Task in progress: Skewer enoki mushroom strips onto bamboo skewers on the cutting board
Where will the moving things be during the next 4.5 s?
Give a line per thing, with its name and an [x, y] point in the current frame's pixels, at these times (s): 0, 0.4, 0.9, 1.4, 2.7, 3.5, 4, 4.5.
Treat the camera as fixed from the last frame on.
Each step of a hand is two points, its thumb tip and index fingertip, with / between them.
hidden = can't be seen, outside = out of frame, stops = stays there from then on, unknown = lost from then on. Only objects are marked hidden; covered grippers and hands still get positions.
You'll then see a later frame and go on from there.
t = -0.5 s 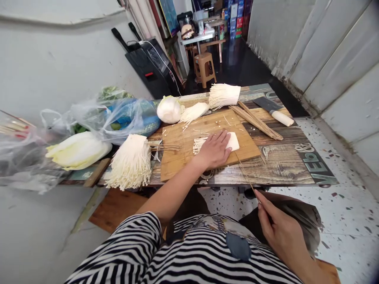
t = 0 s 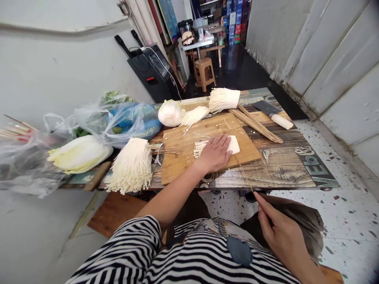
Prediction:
bamboo skewer: [247, 178] [247, 178] [242, 174] [241, 173] [237, 166] stops
left hand: [232, 151]/[230, 138] [232, 152]/[230, 138] [233, 152]/[232, 138] [238, 167]/[234, 148] [237, 164]/[234, 148] [235, 160]/[232, 144] stops
right hand: [261, 211]/[254, 192] [262, 209]/[254, 193] [253, 198]/[245, 181] [251, 197]/[245, 181] [243, 184]/[239, 173] [242, 182]/[236, 171] [239, 179]/[235, 167] [241, 178]/[236, 166]

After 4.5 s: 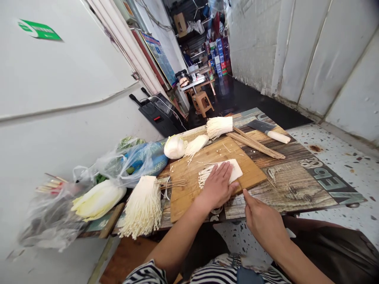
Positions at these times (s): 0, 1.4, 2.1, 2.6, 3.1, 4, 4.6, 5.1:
flat enoki mushroom strip: [222, 171] [221, 171] [221, 171] [221, 171] [221, 171] [146, 177] [129, 197] [134, 194]
bamboo skewer: [242, 188] [241, 188] [239, 185] [239, 182] [236, 178] [168, 188] [145, 184] [148, 183]
left hand: [238, 182]/[232, 165] [235, 177]/[230, 164] [234, 177]/[230, 165] [234, 176]/[230, 164] [234, 176]/[230, 164] [155, 192]/[152, 166] [99, 223]/[93, 207] [143, 190]/[141, 178]
right hand: [250, 203]/[243, 190] [250, 202]/[244, 190] [246, 198]/[243, 187] [246, 196]/[243, 184] [241, 188]/[238, 179] [188, 197]/[184, 183] [155, 185]/[158, 183] [162, 182]/[159, 180]

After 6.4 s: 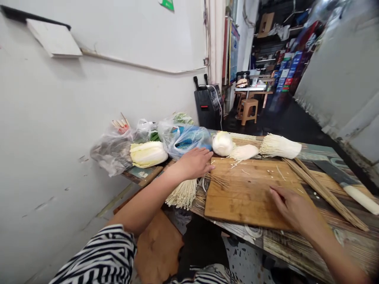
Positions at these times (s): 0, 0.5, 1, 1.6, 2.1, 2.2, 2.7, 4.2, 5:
flat enoki mushroom strip: hidden hidden hidden [247, 144] [252, 154] [264, 166] [281, 204] [279, 202] [278, 201]
bamboo skewer: hidden hidden hidden [330, 151] [347, 193] [335, 216] [332, 266] [318, 265] [311, 251]
left hand: [215, 167]/[214, 155] [256, 158]/[250, 148] [254, 154]/[251, 149] [254, 143]/[251, 139] [255, 147]/[258, 139] [267, 169]/[272, 155] [296, 224]/[298, 200] [294, 219]/[291, 199] [294, 219]/[294, 200]
right hand: [272, 192]/[269, 190] [335, 192]/[333, 197] [319, 181]/[323, 185] [334, 168]/[327, 171] [354, 210]/[341, 203] [349, 233]/[335, 220] outside outside outside/[321, 272]

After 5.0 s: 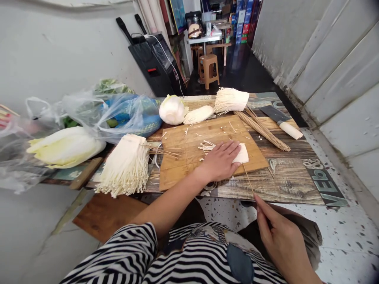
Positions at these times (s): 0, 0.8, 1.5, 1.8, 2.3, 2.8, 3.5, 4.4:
bamboo skewer: [250, 184] [249, 184] [246, 180] [246, 179] [246, 179] [245, 176] [248, 178] [245, 174]
left hand: [240, 163]/[241, 147] [240, 175]/[240, 158] [240, 174]/[241, 159] [240, 174]/[241, 158] [242, 174]/[238, 153] stops
right hand: [260, 211]/[256, 195] [258, 212]/[253, 192] [253, 206]/[250, 187] [251, 203]/[246, 186] [253, 201]/[248, 187] [251, 196]/[247, 184] [259, 197]/[251, 184] [252, 190]/[246, 178]

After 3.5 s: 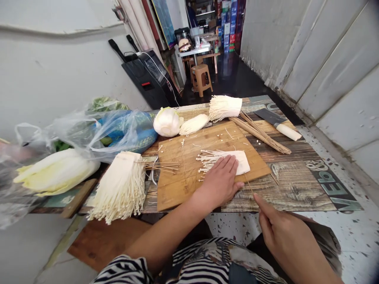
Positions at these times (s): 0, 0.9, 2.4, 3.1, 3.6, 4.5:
bamboo skewer: [251, 189] [248, 184] [247, 182] [245, 180] [246, 181] [232, 182]
left hand: [244, 183]/[237, 161] [245, 183]/[238, 162] [249, 187]/[237, 155] [248, 184]/[237, 155] [249, 186]/[237, 155] [227, 195]/[219, 168]
right hand: [265, 211]/[255, 195] [257, 202]/[249, 189] [254, 204]/[249, 189] [251, 195]/[247, 183] [251, 189]/[247, 178] [244, 197]/[235, 183]

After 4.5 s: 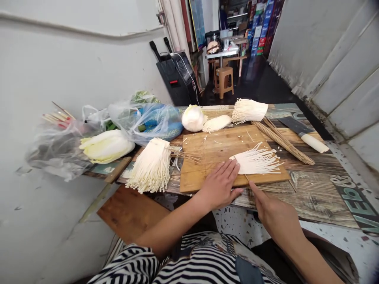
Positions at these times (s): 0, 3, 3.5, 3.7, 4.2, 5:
bamboo skewer: [249, 181] [250, 177] [249, 175] [249, 174] [249, 176] [247, 173]
right hand: [259, 196]/[251, 182] [271, 194]/[252, 178] [268, 192]/[250, 177] [267, 189]/[251, 175] [266, 194]/[251, 174] [260, 187]/[249, 174]

